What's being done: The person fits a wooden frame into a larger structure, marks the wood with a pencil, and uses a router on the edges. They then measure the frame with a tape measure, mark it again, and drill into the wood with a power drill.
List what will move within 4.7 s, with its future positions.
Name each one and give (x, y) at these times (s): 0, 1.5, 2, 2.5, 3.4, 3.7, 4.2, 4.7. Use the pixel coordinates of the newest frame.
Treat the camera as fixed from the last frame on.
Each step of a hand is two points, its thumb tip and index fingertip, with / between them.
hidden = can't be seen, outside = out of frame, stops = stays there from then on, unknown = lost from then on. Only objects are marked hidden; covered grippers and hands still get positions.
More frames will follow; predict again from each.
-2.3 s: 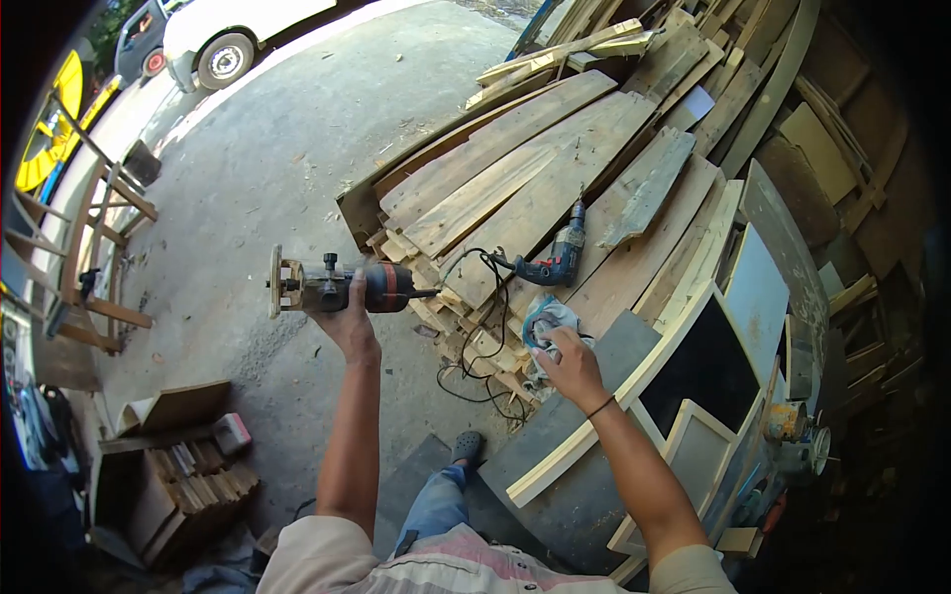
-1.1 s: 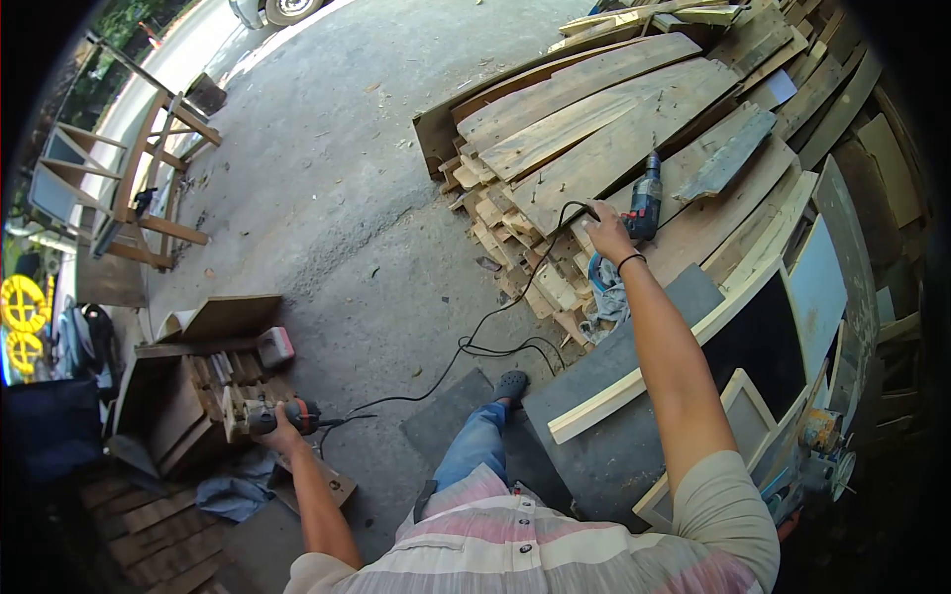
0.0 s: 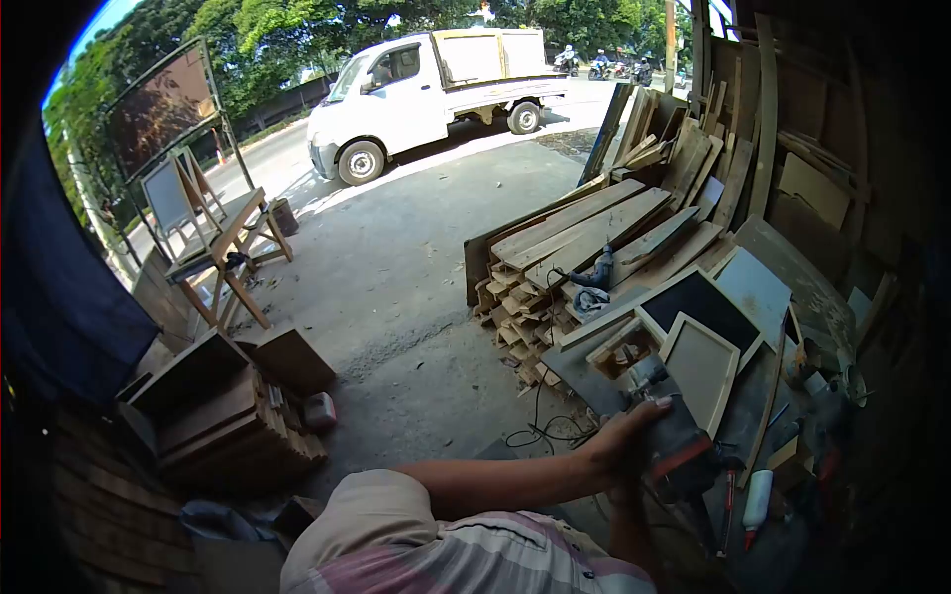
gray trim router with orange band: (669, 435) (723, 573) (711, 593) (699, 586) (753, 455) (744, 438) (744, 429) (739, 431)
left hand: (639, 403)/(662, 398) outside/(741, 576) (718, 592)/(731, 592) (728, 574)/(733, 582) (687, 450)/(699, 416) (690, 456)/(705, 413) (686, 451)/(706, 413) (686, 456)/(711, 424)
right hand: (579, 437)/(605, 403) (642, 472)/(663, 440) (671, 520)/(693, 493) (687, 572)/(707, 556) (719, 455)/(740, 441) (710, 448)/(727, 430) (708, 447)/(722, 425) (704, 443)/(722, 423)

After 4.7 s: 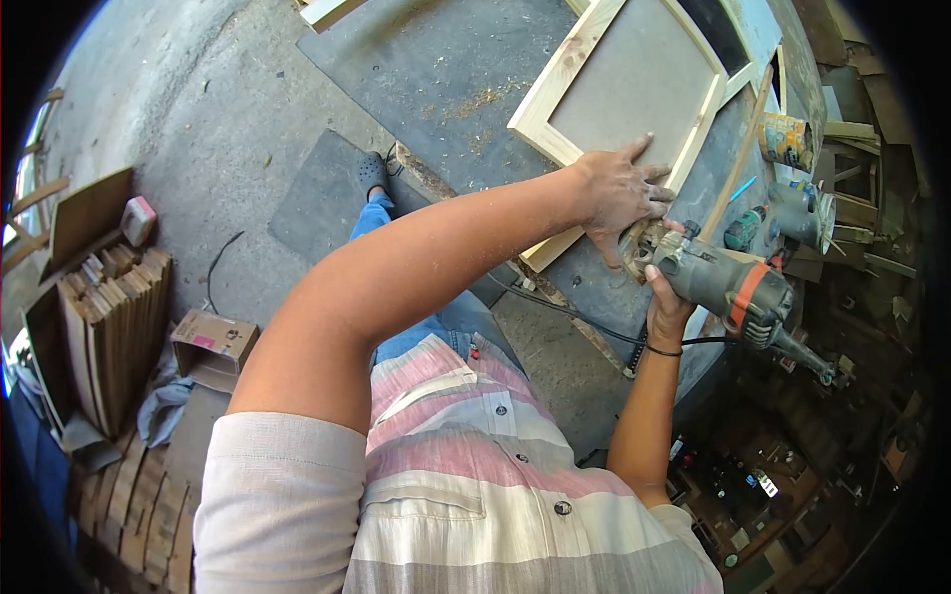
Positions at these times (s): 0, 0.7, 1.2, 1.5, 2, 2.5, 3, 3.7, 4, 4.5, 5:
left hand: (608, 270)/(666, 214) (607, 264)/(661, 212) (610, 263)/(661, 210) (612, 266)/(660, 208) (613, 259)/(659, 208) (615, 259)/(661, 205) (616, 257)/(662, 200) (613, 254)/(664, 189) stops

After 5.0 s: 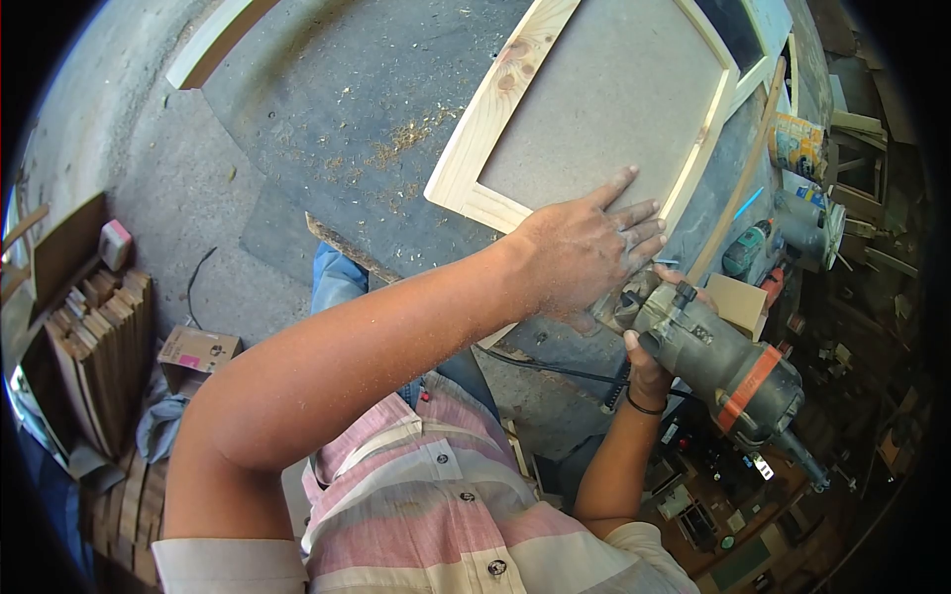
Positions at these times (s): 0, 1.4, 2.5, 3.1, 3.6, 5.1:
gray trim router with orange band: (710, 361) (716, 352) (716, 335) (719, 341) (720, 337) (718, 333)
small wooden frame with brown panel: (597, 114) (594, 113) (596, 96) stops
left hand: (581, 321)/(650, 241) (577, 314)/(660, 241) (577, 313)/(656, 242) (580, 302)/(659, 239) (583, 296)/(662, 236) (615, 250)/(663, 237)
right hand: (621, 331)/(689, 281) (628, 324)/(693, 279) (633, 322)/(691, 269) (636, 326)/(686, 264) (638, 323)/(687, 263) (635, 313)/(686, 255)

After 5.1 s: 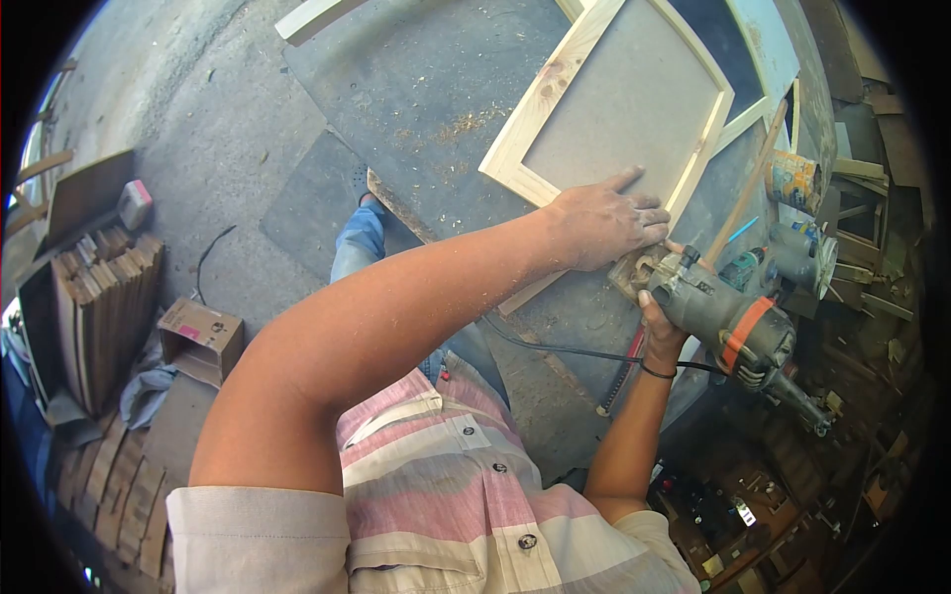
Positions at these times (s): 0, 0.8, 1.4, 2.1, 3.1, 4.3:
gray trim router with orange band: (712, 313) (709, 318) (708, 320) (712, 332) (654, 502) (645, 497)
small wooden frame with brown panel: (617, 110) (616, 111) (618, 110) (637, 107) (702, 182) (714, 206)
left hand: (625, 237)/(665, 229) (635, 239)/(659, 232) (631, 241)/(659, 238) (634, 239)/(665, 232) (664, 303)/(660, 295) (637, 310)/(642, 287)
right hand: (640, 293)/(684, 248) (638, 299)/(682, 255) (636, 302)/(684, 260) (642, 323)/(691, 281) (632, 487)/(664, 470) (620, 486)/(662, 473)

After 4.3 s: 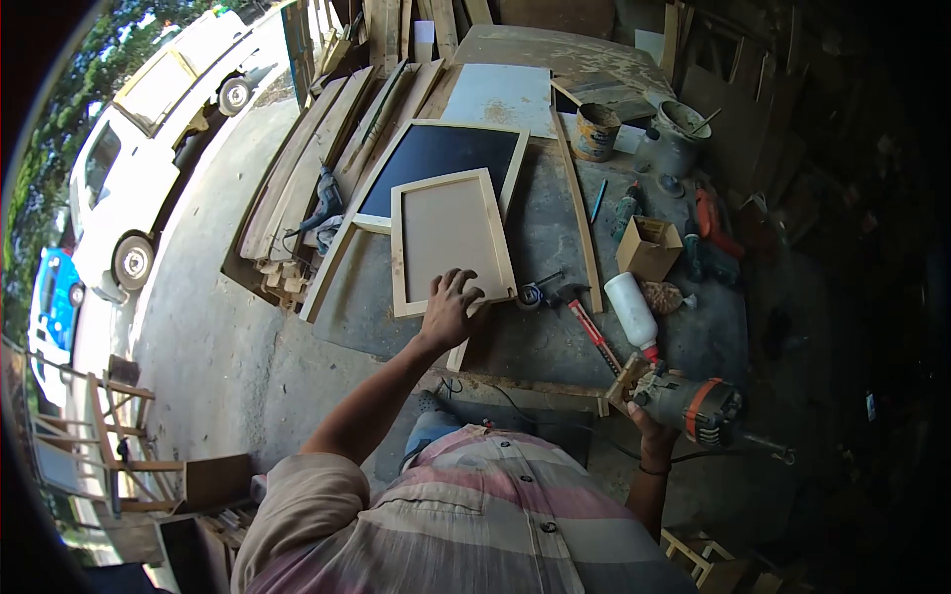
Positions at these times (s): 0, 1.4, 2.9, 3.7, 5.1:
gray trim router with orange band: (678, 399) (563, 459) (539, 392) (484, 263) (588, 394)
small wooden frame with brown panel: (449, 241) (433, 231) (464, 210) (487, 200) (463, 163)
left hand: (485, 307)/(481, 297) (455, 198)/(451, 187) (431, 193)/(409, 173) (458, 189)/(449, 167) (443, 102)/(436, 126)
right hand: (632, 410)/(669, 371) (516, 419)/(580, 414) (484, 368)/(544, 356) (446, 278)/(479, 244) (542, 362)/(600, 345)

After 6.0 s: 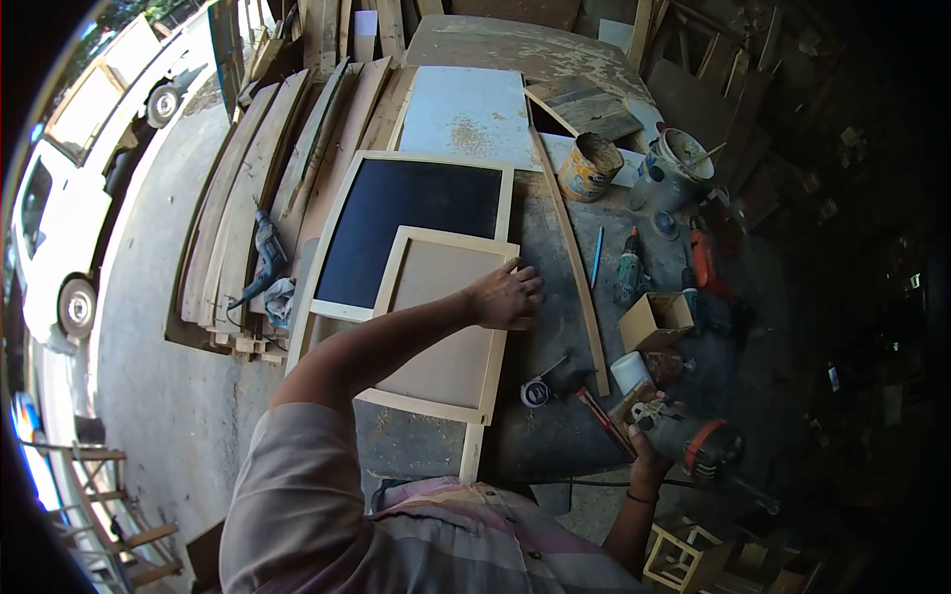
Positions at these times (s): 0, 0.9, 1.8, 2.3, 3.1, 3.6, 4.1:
gray trim router with orange band: (676, 434) (539, 197) (532, 203) (537, 205) stops
left hand: (529, 331)/(532, 311) (514, 261)/(474, 218) (507, 256)/(482, 218) (507, 258)/(484, 221) stops
right hand: (634, 431)/(674, 399) (516, 234)/(517, 209) (516, 239)/(510, 212) (520, 241)/(513, 218) (518, 241)/(513, 225) stops

